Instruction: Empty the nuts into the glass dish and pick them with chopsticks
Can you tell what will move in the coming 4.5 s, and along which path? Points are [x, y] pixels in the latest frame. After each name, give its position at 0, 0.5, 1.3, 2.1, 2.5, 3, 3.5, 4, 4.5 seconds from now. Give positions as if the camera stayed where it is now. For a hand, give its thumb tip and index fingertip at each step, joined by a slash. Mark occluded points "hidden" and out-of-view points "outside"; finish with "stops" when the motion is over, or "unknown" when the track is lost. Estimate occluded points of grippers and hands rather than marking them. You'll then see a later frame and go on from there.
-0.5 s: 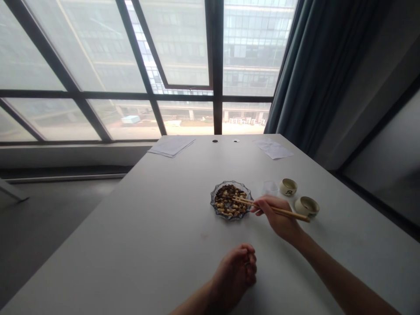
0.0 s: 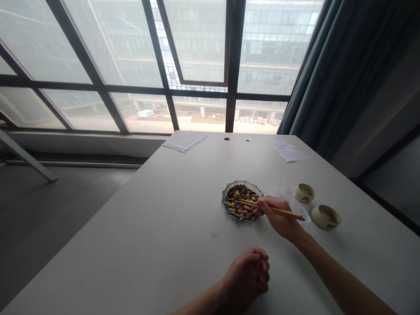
pair of wooden chopsticks: [266, 208] [266, 207] [269, 206] [272, 208] [266, 205] [268, 204] [265, 200] [276, 203] outside
right hand: [258, 202]/[258, 213] [258, 202]/[256, 212] [259, 200]/[256, 206] [260, 204]/[259, 213] [256, 202]/[255, 210] [257, 199]/[254, 204] [257, 195]/[254, 200] [269, 195]/[265, 199] [398, 233]/[386, 232]

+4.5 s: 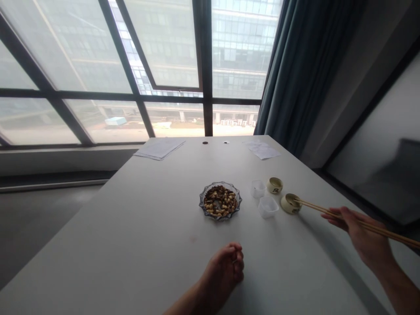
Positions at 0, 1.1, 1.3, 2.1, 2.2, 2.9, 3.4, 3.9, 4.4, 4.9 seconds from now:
pair of wooden chopsticks: [353, 221] [240, 203] [234, 199] [234, 194] [235, 195] [234, 195] [232, 192] [237, 191] [229, 198] [228, 198]
right hand: [338, 207]/[332, 208] [230, 201]/[231, 211] [224, 197]/[228, 208] [222, 192]/[226, 202] [223, 192]/[227, 202] [221, 194]/[225, 203] [223, 187]/[221, 196] [231, 184]/[228, 193] [218, 196]/[220, 206] [217, 196]/[219, 208]

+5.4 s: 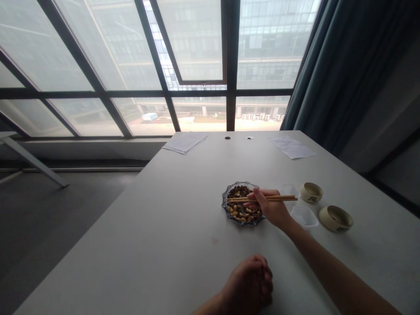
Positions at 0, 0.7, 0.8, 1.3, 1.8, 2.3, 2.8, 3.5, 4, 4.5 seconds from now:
pair of wooden chopsticks: [260, 199] [257, 204] [256, 204] [257, 203] [375, 225] outside outside outside outside outside
right hand: [251, 189]/[247, 198] [245, 201]/[245, 211] [243, 201]/[244, 212] [247, 196]/[244, 203] [368, 207]/[350, 211] outside/[413, 254] outside/[405, 250] outside outside/[418, 257] outside/[410, 260]

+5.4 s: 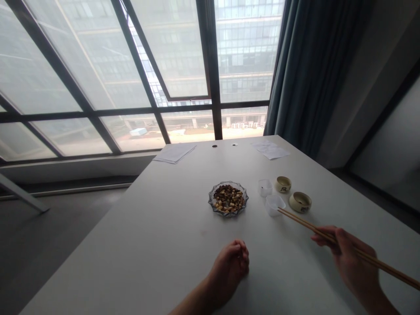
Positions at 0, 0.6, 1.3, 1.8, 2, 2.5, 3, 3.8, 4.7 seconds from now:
pair of wooden chopsticks: [341, 245] [250, 203] [242, 202] [242, 203] [241, 204] [257, 191] [249, 201] [250, 200] [252, 199]
right hand: [335, 231]/[323, 230] [238, 198]/[241, 210] [229, 200]/[237, 212] [229, 200]/[239, 213] [228, 201]/[240, 213] [244, 182]/[243, 192] [236, 198]/[240, 210] [239, 198]/[242, 208] [239, 194]/[242, 204]

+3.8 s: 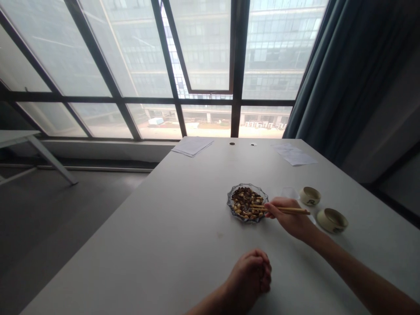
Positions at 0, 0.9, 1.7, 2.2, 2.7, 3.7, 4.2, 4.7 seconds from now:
pair of wooden chopsticks: [278, 209] [281, 209] outside outside outside [273, 200] [270, 203] [270, 204]
left hand: [264, 264]/[265, 263] [264, 265]/[265, 262] [263, 258]/[262, 259] [264, 258]/[263, 260] [265, 259]/[263, 262] [260, 258]/[262, 260] stops
right hand: [265, 205]/[267, 216] [265, 200]/[266, 212] [408, 241]/[391, 242] outside/[409, 250] [400, 240]/[382, 237] [260, 196]/[264, 208] [255, 204]/[259, 213] [255, 205]/[261, 214]

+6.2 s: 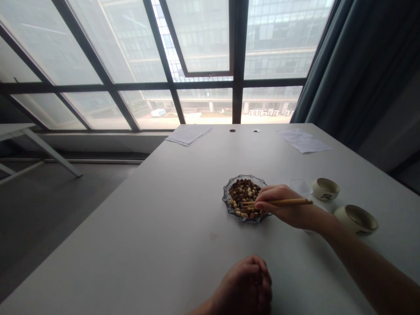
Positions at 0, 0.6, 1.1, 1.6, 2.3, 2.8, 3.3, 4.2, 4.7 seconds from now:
pair of wooden chopsticks: [274, 202] [273, 200] [406, 210] outside outside outside [274, 208] [278, 214] [273, 218]
right hand: [256, 204]/[259, 214] [257, 197]/[260, 211] [408, 195]/[382, 198] outside outside outside/[401, 231] [258, 199]/[257, 208] [259, 205]/[259, 219] [256, 211]/[256, 223]

